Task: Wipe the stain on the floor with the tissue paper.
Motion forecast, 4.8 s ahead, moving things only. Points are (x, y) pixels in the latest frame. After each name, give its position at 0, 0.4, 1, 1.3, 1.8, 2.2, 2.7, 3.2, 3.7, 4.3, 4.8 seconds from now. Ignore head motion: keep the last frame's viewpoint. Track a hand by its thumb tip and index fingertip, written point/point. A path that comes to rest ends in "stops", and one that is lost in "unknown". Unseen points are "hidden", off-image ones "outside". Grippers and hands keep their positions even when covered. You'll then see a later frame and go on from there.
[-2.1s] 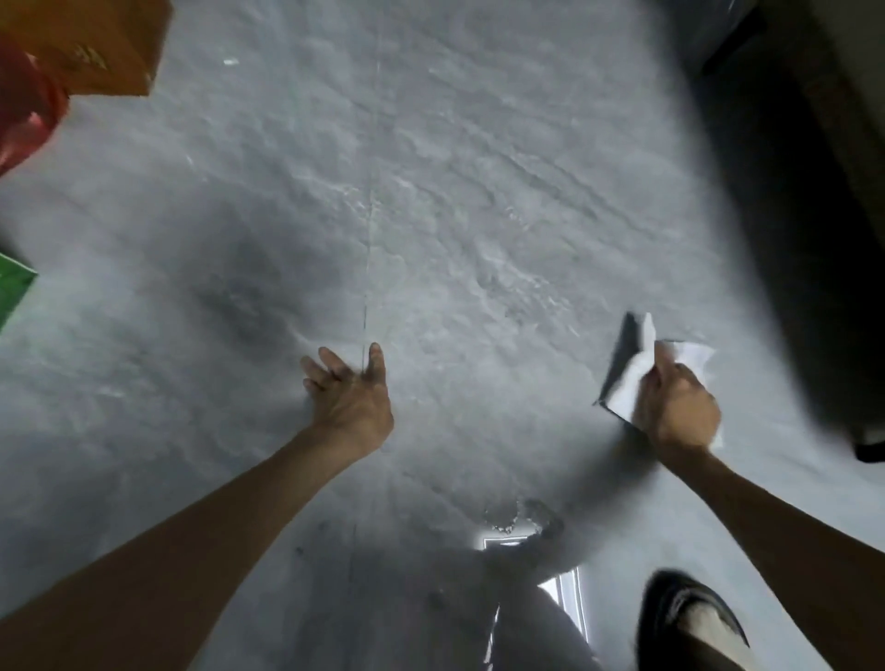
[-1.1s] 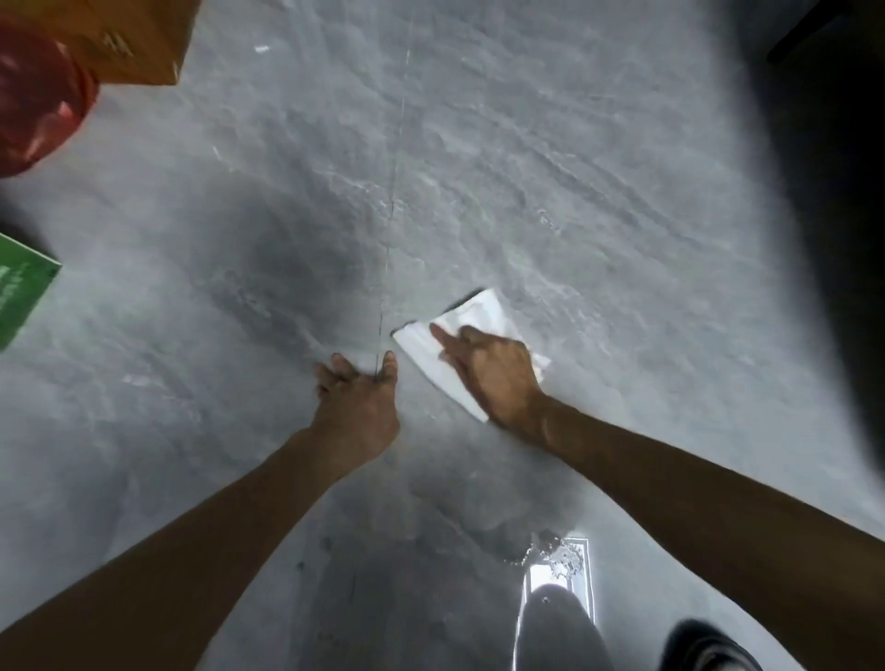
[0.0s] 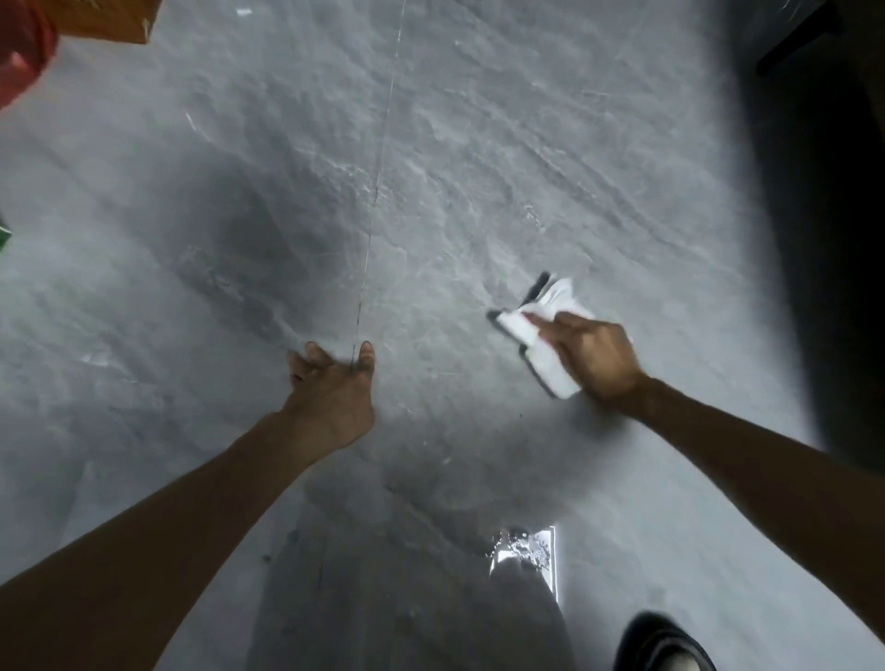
white tissue paper: (513, 329) (543, 304) (467, 345) (556, 317) (474, 334) (445, 494) (438, 583) (607, 585) (704, 470) (617, 514) (711, 623)

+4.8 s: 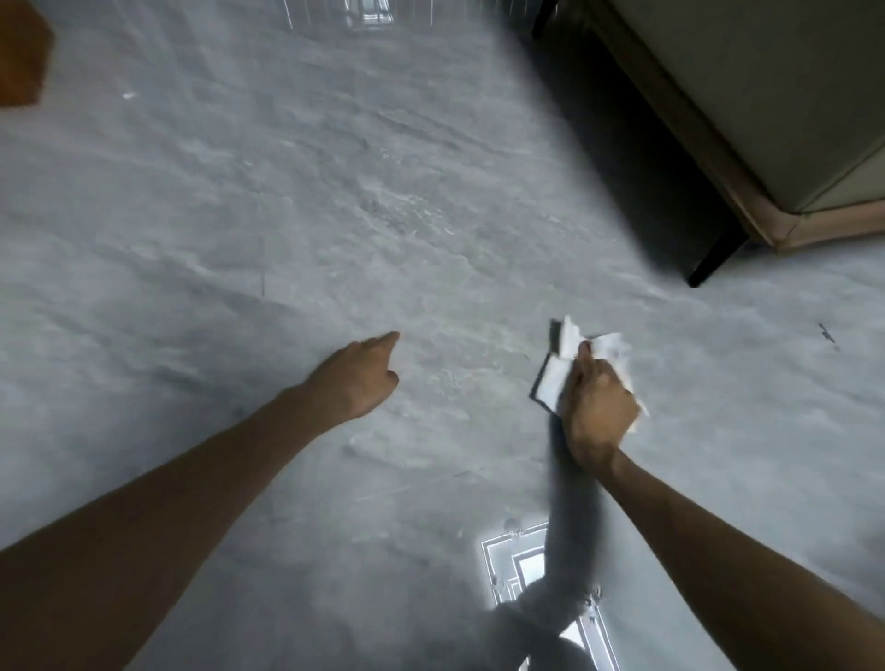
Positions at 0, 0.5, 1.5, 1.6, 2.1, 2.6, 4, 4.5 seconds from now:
white tissue paper: (585, 372) (554, 389) (149, 528) (199, 432) (135, 472) (37, 585) (162, 527) (266, 555)
left hand: (384, 371)/(388, 329) (248, 444)/(249, 403) outside outside outside outside (29, 558)/(6, 507) (156, 507)/(152, 455)
right hand: (553, 381)/(552, 355) (558, 391)/(560, 365) (147, 529)/(116, 528) (189, 419)/(167, 406) (111, 503)/(90, 490) (48, 567)/(7, 585) (183, 542)/(135, 532) (277, 567)/(219, 559)

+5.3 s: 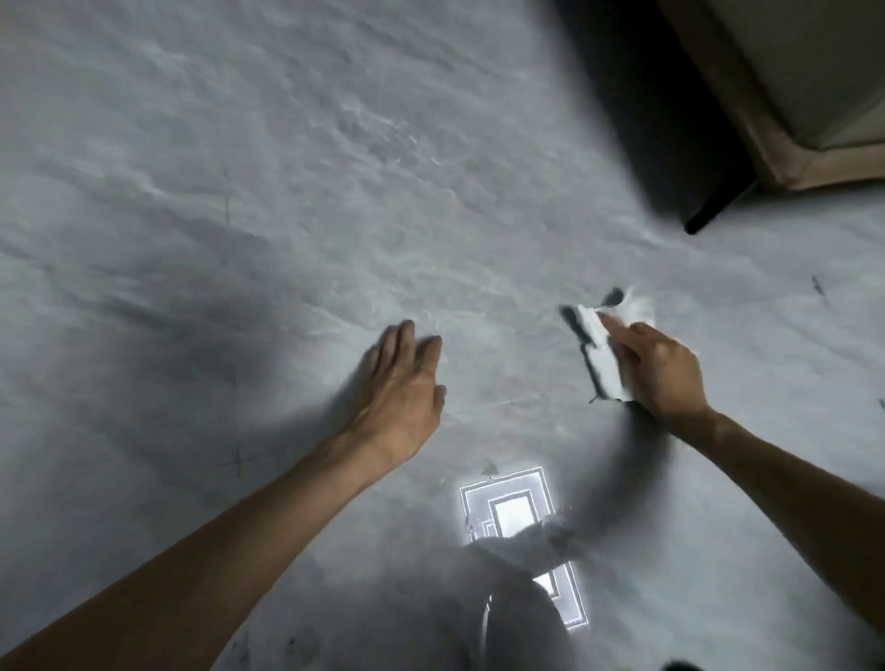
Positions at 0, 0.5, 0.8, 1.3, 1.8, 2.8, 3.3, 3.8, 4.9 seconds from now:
white tissue paper: (619, 344) (555, 432) (772, 415) (677, 444) (587, 507) (546, 492) (622, 518) (509, 566) (457, 509)
left hand: (438, 376)/(433, 326) (452, 380)/(457, 327) (467, 375)/(459, 329) (469, 453)/(457, 400) (453, 467)/(443, 418) (490, 467)/(472, 419) (488, 476)/(472, 424) (465, 518)/(451, 455) outside/(141, 646)
right hand: (609, 347)/(604, 314) (580, 428)/(545, 398) (769, 415)/(774, 389) (695, 459)/(687, 419) (592, 520)/(563, 484) (552, 507)/(530, 462) (627, 546)/(605, 506) (518, 578)/(497, 522) (442, 525)/(434, 472)

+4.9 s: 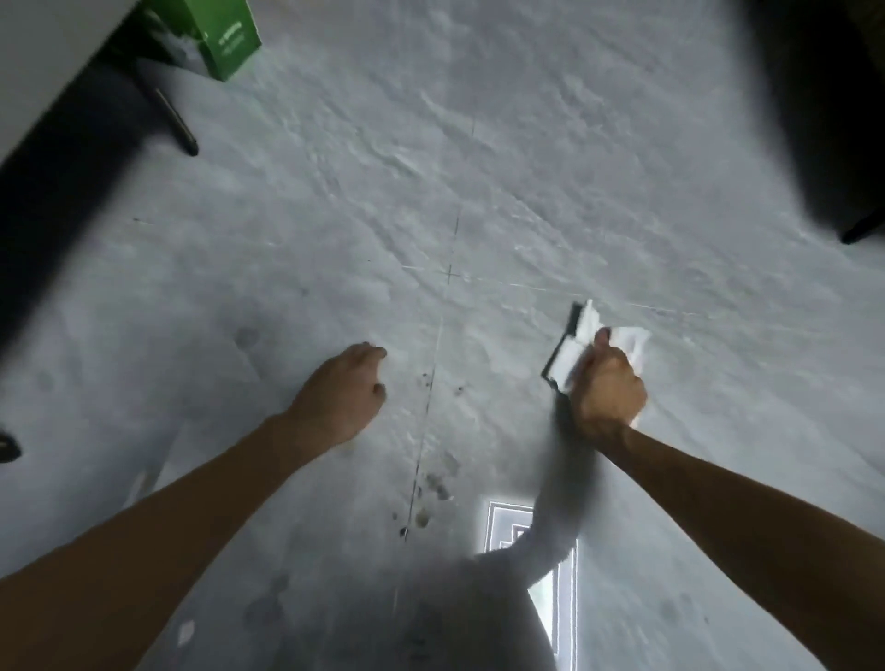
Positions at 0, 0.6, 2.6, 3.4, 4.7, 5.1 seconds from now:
white tissue paper: (597, 351) (479, 350) hidden (299, 272) (251, 525) (241, 355)
left hand: (379, 378)/(382, 342) (315, 390)/(320, 360) (156, 399)/(122, 370) (170, 399)/(150, 373) (115, 451)/(115, 411) (77, 534)/(72, 488)
right hand: (583, 358)/(587, 322) (457, 374)/(444, 336) unknown

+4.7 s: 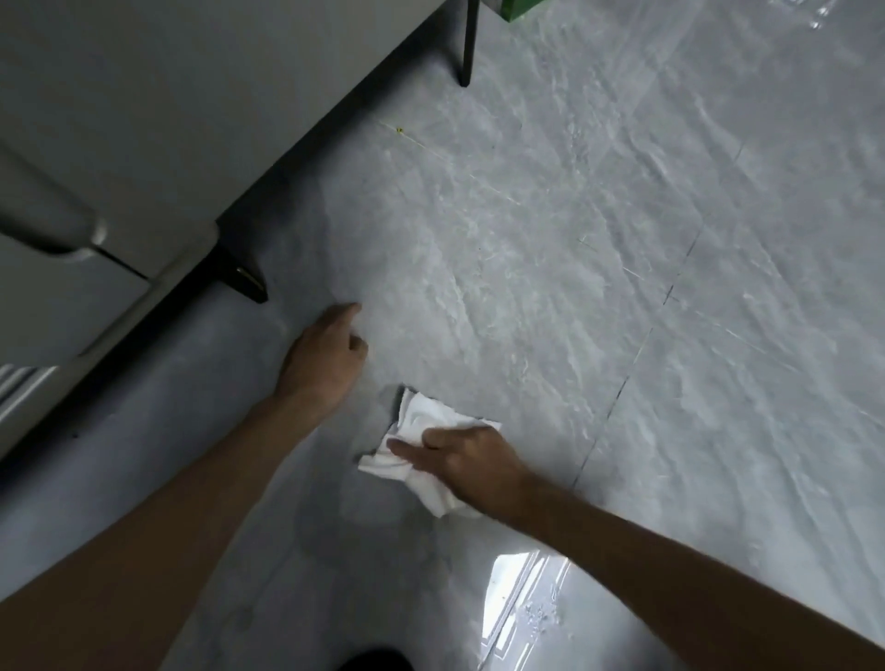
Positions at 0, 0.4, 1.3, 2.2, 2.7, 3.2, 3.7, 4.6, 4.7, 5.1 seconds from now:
white tissue paper: (427, 447) (460, 294) (414, 421) (659, 398) (699, 431) (818, 589) (835, 536) outside (863, 669) (860, 660)
left hand: (351, 335)/(353, 300) (304, 391)/(306, 350) (353, 400)/(336, 345) (519, 436)/(490, 353) (526, 446)/(504, 350) (553, 496)/(550, 431) (613, 516)/(601, 460) (696, 614)/(704, 546) stops
right hand: (437, 469)/(398, 445) (453, 301)/(451, 276) (429, 408)/(393, 412) (646, 419)/(643, 379) (663, 451)/(667, 403) (803, 592)/(829, 558) (804, 549)/(808, 507) outside/(758, 668) outside/(876, 648) (857, 645)/(853, 632)

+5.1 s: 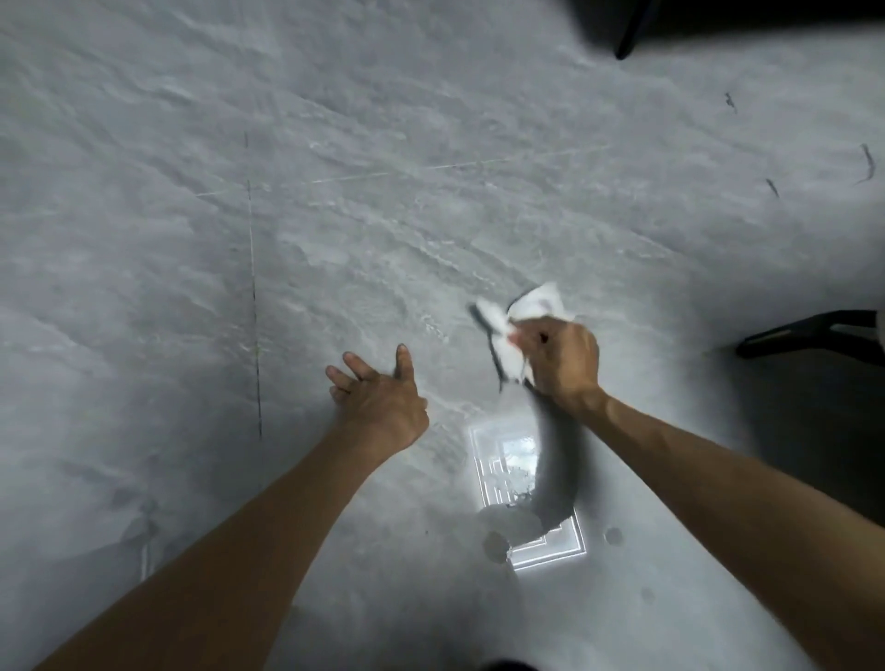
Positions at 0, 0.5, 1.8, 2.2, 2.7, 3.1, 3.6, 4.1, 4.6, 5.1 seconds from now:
white tissue paper: (524, 329) (538, 322) (569, 399) (569, 367) (516, 425) (653, 389) (530, 459) (547, 503) (588, 511) (725, 579)
left hand: (418, 395)/(396, 343) (421, 403)/(393, 343) (425, 399)/(393, 342) (426, 398)/(394, 342) (426, 400)/(394, 343) (427, 398)/(395, 342) (427, 395)/(396, 341) (422, 405)/(401, 353) (393, 472)/(407, 416) (403, 475)/(404, 417)
right hand: (512, 322)/(514, 315) (529, 320)/(531, 314) (559, 411)/(564, 405) (553, 358)/(558, 356) (512, 443)/(515, 437) (637, 384)/(645, 365) (550, 465)/(539, 446) (533, 526)/(524, 498) (553, 523)/(558, 496) (708, 588)/(715, 538)

